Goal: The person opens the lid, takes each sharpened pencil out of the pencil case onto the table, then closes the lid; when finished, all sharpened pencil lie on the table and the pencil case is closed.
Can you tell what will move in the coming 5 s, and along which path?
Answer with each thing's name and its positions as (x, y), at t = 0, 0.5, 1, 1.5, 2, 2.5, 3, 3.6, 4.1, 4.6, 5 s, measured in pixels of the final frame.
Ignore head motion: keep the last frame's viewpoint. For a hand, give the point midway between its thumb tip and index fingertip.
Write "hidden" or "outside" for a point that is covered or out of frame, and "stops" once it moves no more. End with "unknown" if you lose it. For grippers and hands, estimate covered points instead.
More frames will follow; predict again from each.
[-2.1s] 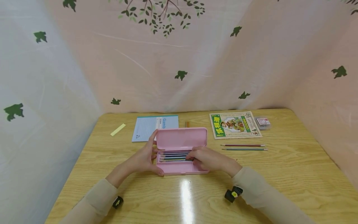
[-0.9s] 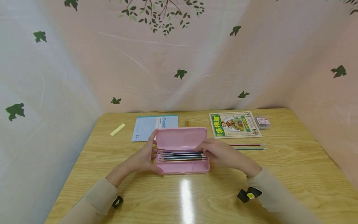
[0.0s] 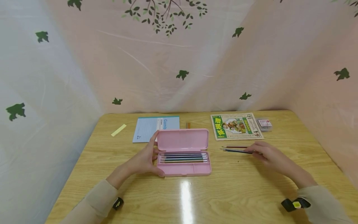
right hand: (249, 153) (254, 155) (253, 155) (254, 154) (252, 153) (239, 148) (212, 149) (196, 155) (193, 158) stops

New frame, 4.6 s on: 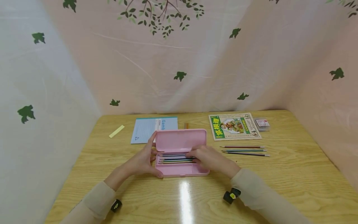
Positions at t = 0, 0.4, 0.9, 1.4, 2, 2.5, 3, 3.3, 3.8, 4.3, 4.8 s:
teal pencil: (182, 160) (182, 160) (181, 159) (181, 160) (183, 155) (200, 151) (224, 151) (235, 153) (244, 157) stops
right hand: (190, 159) (188, 159) (189, 159) (189, 160) (192, 156) (209, 152) (230, 152) (241, 155) (251, 158) stops

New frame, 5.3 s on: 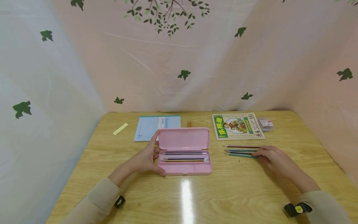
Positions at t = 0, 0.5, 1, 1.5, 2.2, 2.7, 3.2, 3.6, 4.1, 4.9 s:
right hand: (256, 157) (247, 150) (226, 151) (207, 152) (191, 157) stops

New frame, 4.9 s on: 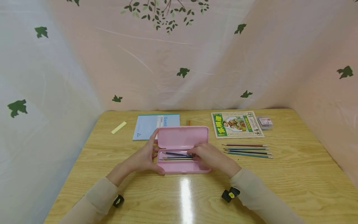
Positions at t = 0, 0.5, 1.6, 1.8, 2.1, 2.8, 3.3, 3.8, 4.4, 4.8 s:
purple pencil: (184, 155) (184, 155) (203, 152) (217, 153) (233, 155) (251, 158) stops
right hand: (190, 157) (191, 156) (213, 154) (224, 154) (238, 157) (259, 160) (258, 160) stops

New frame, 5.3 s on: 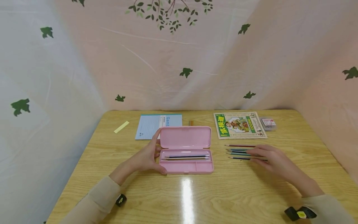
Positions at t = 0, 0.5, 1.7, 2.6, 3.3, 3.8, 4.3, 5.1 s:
yellow pencil: (186, 159) (186, 159) (186, 159) (186, 155) (185, 154) (186, 153) (197, 150) (234, 155)
right hand: (248, 156) (230, 153) (192, 157) (191, 156) (192, 156) (196, 152) (210, 152) (244, 157)

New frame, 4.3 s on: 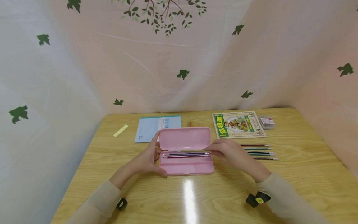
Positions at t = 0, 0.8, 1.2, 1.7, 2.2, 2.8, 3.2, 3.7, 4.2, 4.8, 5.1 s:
yellow pencil: (196, 151) (233, 155) (247, 158) (252, 160) (253, 161) stops
right hand: (209, 152) (244, 157) (256, 160) (261, 162) (262, 163) (263, 163) (263, 162) (256, 153) (225, 152) (195, 157) (190, 159)

